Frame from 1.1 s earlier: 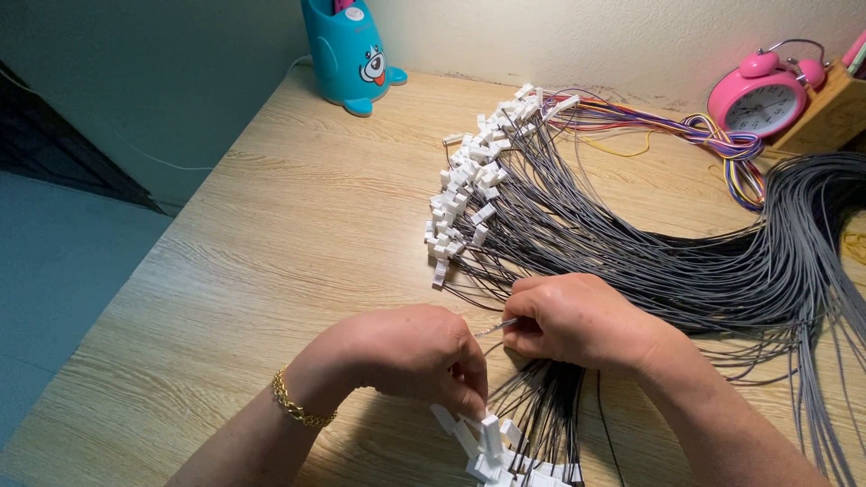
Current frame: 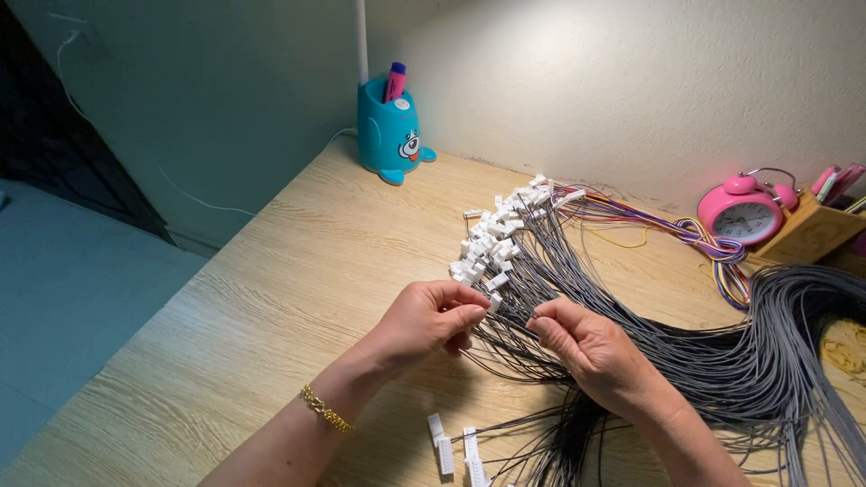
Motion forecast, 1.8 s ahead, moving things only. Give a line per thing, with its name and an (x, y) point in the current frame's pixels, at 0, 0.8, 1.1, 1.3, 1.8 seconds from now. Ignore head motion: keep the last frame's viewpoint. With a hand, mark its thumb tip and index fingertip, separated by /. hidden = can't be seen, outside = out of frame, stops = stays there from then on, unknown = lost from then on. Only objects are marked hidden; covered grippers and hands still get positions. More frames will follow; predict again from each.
small white plastic connector: (494, 303) (509, 317) (506, 313) (505, 313) (516, 299)
thin gray wire with metal tip: (518, 326) (523, 317) (524, 312) (529, 308) (555, 299)
left hand: (485, 312)/(492, 312) (508, 313)/(514, 316) (509, 313)/(513, 315) (507, 311)/(512, 314) (514, 300)/(524, 277)
right hand: (536, 327)/(535, 338) (522, 330)/(523, 330) (531, 316)/(525, 320) (535, 311)/(530, 324) (555, 306)/(556, 311)

